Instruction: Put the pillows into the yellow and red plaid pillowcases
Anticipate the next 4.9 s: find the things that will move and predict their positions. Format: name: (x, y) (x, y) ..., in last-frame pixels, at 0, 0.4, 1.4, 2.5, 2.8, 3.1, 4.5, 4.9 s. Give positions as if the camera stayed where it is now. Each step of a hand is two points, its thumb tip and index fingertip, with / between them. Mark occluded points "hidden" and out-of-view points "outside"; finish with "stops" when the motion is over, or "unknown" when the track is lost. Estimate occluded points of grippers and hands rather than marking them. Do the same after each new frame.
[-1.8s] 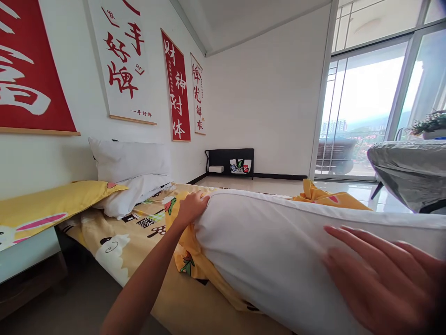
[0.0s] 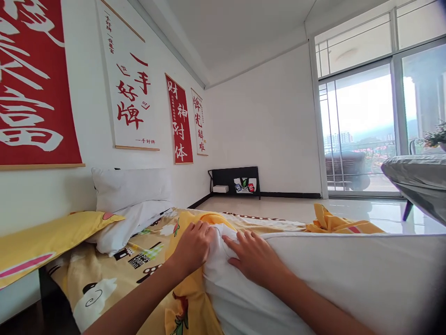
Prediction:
white pillow: (328, 284) (323, 271) (333, 276) (348, 291) (334, 284) (342, 282) (306, 272) (299, 266)
yellow pillowcase with carrot print: (192, 284) (196, 275) (197, 274) (193, 251) (192, 248) (191, 247) (215, 243) (220, 253)
left hand: (204, 241)/(210, 236) (203, 231)/(204, 232) (203, 237)/(202, 228) (219, 237)/(220, 229) (221, 246)/(227, 240) (225, 226)/(228, 222) (234, 259)/(240, 259) (188, 220)/(190, 225)
right hand: (230, 260)/(224, 238) (235, 254)/(229, 234) (233, 263)/(225, 236) (237, 265)/(227, 240) (257, 256)/(246, 230) (255, 265)/(241, 242) (222, 223)/(231, 232) (234, 213)/(243, 224)

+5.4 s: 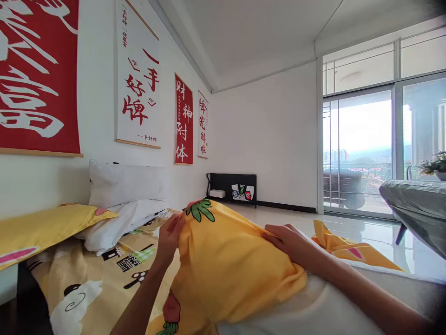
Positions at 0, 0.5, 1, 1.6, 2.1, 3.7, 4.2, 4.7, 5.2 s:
white pillow: (331, 309) (333, 309) (335, 312) (336, 312) (344, 311) (304, 293) (307, 294) (304, 294) (302, 298)
yellow pillowcase with carrot print: (230, 268) (227, 270) (229, 272) (229, 278) (239, 270) (209, 283) (210, 292) stops
left hand: (184, 218)/(188, 219) (201, 232)/(205, 229) (192, 233)/(199, 229) (191, 229)/(193, 230) (193, 229)/(194, 229) (171, 233)/(173, 234) unknown
right hand: (261, 231)/(272, 245) (259, 239)/(268, 251) (260, 242)/(270, 254) (260, 244)/(272, 258) (271, 228)/(285, 245) (193, 231)/(201, 237) (172, 255)/(185, 252) (175, 240)/(179, 246) (183, 243)/(184, 247)

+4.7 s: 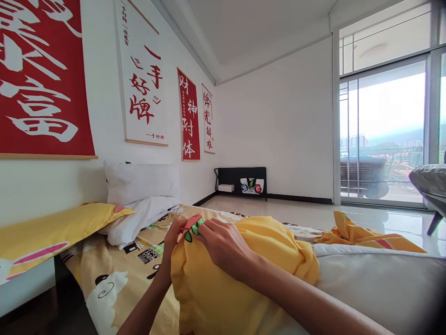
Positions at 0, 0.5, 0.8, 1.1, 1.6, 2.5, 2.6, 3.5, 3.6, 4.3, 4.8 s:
white pillow: (345, 290) (345, 295) (344, 295) (345, 298) (355, 323) (372, 321) (369, 317) outside (389, 334) outside outside
yellow pillowcase with carrot print: (233, 284) (236, 285) (228, 279) (228, 277) (233, 279) (240, 268) (240, 268) (238, 266) (238, 267) (235, 264) (233, 265)
right hand: (197, 235)/(202, 240) (206, 237)/(208, 241) (221, 271)/(223, 264) (235, 262)/(238, 275) (249, 222)/(245, 218) (309, 236)/(327, 250) (310, 230)/(330, 246) (333, 251)/(363, 257) (347, 262)/(345, 256) (360, 226)/(351, 232) (339, 226)/(338, 234)

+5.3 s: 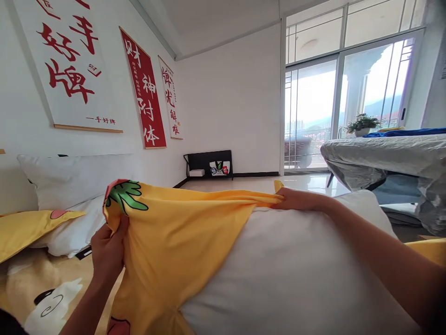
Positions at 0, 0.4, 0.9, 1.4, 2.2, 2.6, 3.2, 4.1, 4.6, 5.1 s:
white pillow: (286, 270) (279, 262) (248, 252) (258, 249) (263, 237) (266, 255) (258, 256) (252, 246) (255, 245) (248, 243)
yellow pillowcase with carrot print: (174, 249) (171, 237) (167, 229) (174, 240) (182, 241) (179, 247) (181, 240) (181, 240) (181, 240) (169, 235)
left hand: (131, 214)/(128, 217) (135, 200)/(138, 202) (152, 201)/(149, 198) (211, 261)/(209, 259) (237, 251)/(234, 257) (225, 234)/(221, 245) (228, 244)/(225, 254) (220, 223)/(222, 229) (214, 232)/(216, 238) (204, 255)/(211, 256)
right hand: (268, 207)/(279, 209) (279, 177)/(273, 182) (252, 193)/(251, 193) (254, 292)/(243, 257) (241, 247)/(237, 245) (249, 278)/(240, 260) (262, 229)/(261, 226) (273, 229)/(270, 236) (273, 229)/(271, 236) (256, 226)/(252, 217)

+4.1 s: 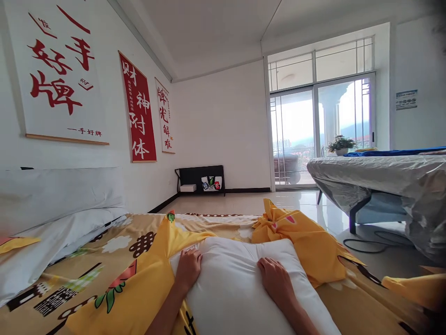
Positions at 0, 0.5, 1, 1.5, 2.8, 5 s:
white pillow: (237, 284) (239, 285) (227, 287) (241, 297) (259, 324) (230, 294)
yellow pillowcase with carrot print: (146, 284) (146, 284) (126, 276) hidden (101, 286) (217, 237)
left hand: (200, 253)/(203, 261) (190, 266)/(193, 275) (170, 306)/(178, 308) unknown
right hand: (261, 261)/(259, 270) (261, 262)/(259, 271) (236, 262)/(232, 250) (196, 283)/(184, 253) (190, 294)/(194, 271) (255, 319)/(243, 310)

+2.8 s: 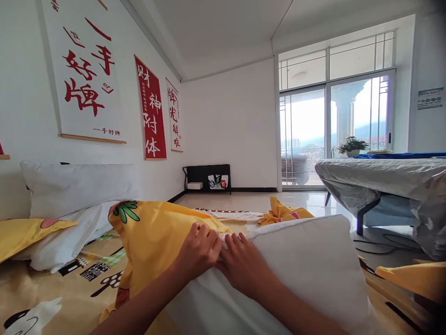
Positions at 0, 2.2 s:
white pillow: (268, 277) (241, 269)
yellow pillowcase with carrot print: (157, 247) (229, 226)
left hand: (215, 237)/(216, 235) (233, 241)/(242, 226)
right hand: (215, 260)/(217, 245) (263, 287)/(253, 280)

